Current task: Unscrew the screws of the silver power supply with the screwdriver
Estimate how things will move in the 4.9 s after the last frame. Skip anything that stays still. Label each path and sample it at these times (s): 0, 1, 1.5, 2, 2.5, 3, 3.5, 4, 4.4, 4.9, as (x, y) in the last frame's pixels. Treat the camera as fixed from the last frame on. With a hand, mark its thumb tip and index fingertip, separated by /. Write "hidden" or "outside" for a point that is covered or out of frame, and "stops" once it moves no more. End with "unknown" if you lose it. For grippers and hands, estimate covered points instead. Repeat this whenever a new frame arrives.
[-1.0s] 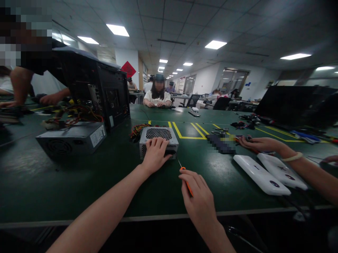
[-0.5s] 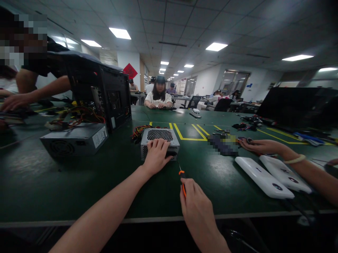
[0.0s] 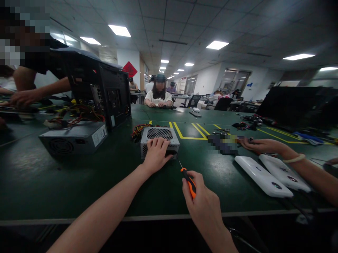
orange and black screwdriver: (185, 174) (183, 175) (187, 173) (183, 175) (182, 175) (181, 177) (193, 170) (184, 175) (187, 172) (184, 175)
right hand: (186, 181)/(186, 174) (185, 183)/(180, 181) (189, 180)/(183, 173) (181, 184)/(178, 180) (183, 185)/(176, 182) (183, 192)/(174, 189) (196, 174)/(196, 171) (184, 181)/(181, 173) (190, 181)/(185, 177) (182, 186)/(176, 179)

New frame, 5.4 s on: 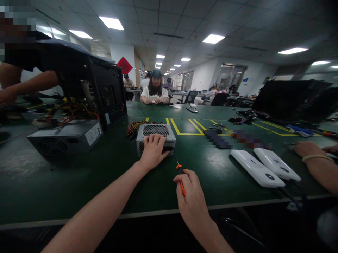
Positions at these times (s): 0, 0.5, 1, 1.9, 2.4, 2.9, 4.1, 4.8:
right hand: (182, 182)/(175, 180) (188, 177)/(182, 174) (188, 173)/(186, 163) (179, 176)/(178, 165) (181, 178)/(175, 167) (182, 175)/(176, 174) (182, 179)/(175, 172) (179, 177)/(178, 168)

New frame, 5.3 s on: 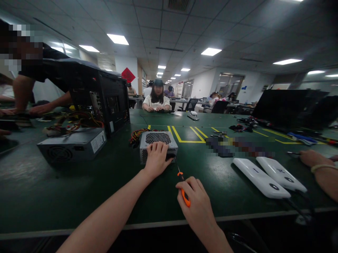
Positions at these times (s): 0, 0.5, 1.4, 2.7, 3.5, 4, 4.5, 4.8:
orange and black screwdriver: (181, 179) (183, 177) (183, 177) (185, 177) (190, 179) (189, 186) (187, 184) (184, 181)
left hand: (171, 158)/(168, 147) (172, 157)/(169, 147) (172, 159)/(169, 147) (171, 159)/(171, 145) (170, 169)/(171, 169) (169, 150)/(171, 150) (170, 152)/(173, 152) (164, 148)/(164, 146)
right hand: (180, 189)/(177, 188) (185, 187)/(180, 186) (184, 188)/(179, 182) (187, 185)/(182, 182) (192, 191)/(188, 187) (192, 203)/(186, 195) (189, 199)/(183, 192) (186, 193)/(180, 188)

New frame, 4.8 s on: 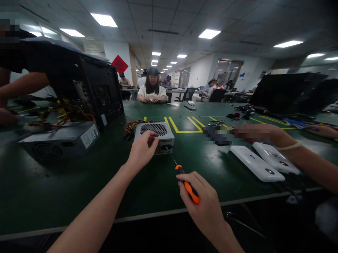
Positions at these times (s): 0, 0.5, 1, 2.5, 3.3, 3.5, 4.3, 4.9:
orange and black screwdriver: (181, 172) (174, 171) (174, 169) (169, 169) stops
left hand: (159, 140)/(159, 138) (161, 149)/(162, 138) stops
right hand: (183, 184)/(177, 179) (176, 180)/(171, 176) (176, 180)/(169, 175) (166, 176)/(167, 169) (167, 177)/(164, 171) (169, 174)/(167, 170) (167, 175)/(167, 165) (169, 176)/(166, 172)

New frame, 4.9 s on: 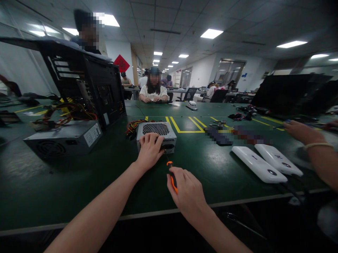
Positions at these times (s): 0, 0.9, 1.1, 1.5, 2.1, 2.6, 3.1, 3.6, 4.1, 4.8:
right hand: (171, 176)/(169, 172) (173, 174)/(169, 173) (173, 174)/(170, 169) (177, 173)/(171, 171) (172, 175)/(169, 171) (173, 172)/(173, 165) (173, 173)/(172, 167) (175, 174)/(170, 173) (175, 175)/(170, 173) (176, 174)/(174, 165)

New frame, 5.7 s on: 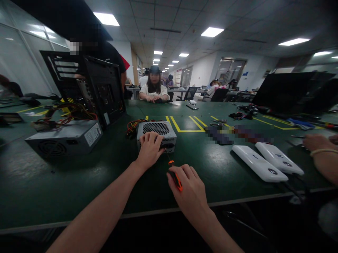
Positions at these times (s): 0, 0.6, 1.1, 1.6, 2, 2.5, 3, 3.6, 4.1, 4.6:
orange and black screwdriver: (173, 167) (174, 165) (175, 165) (187, 164) (185, 164) (184, 165) (187, 164) (185, 163) stops
right hand: (172, 174)/(170, 171) (177, 173)/(174, 167) (178, 173)/(176, 167) (189, 170)/(188, 166) (187, 170)/(187, 165) (185, 170)/(185, 166) (190, 168)/(189, 162) (185, 169)/(185, 162) stops

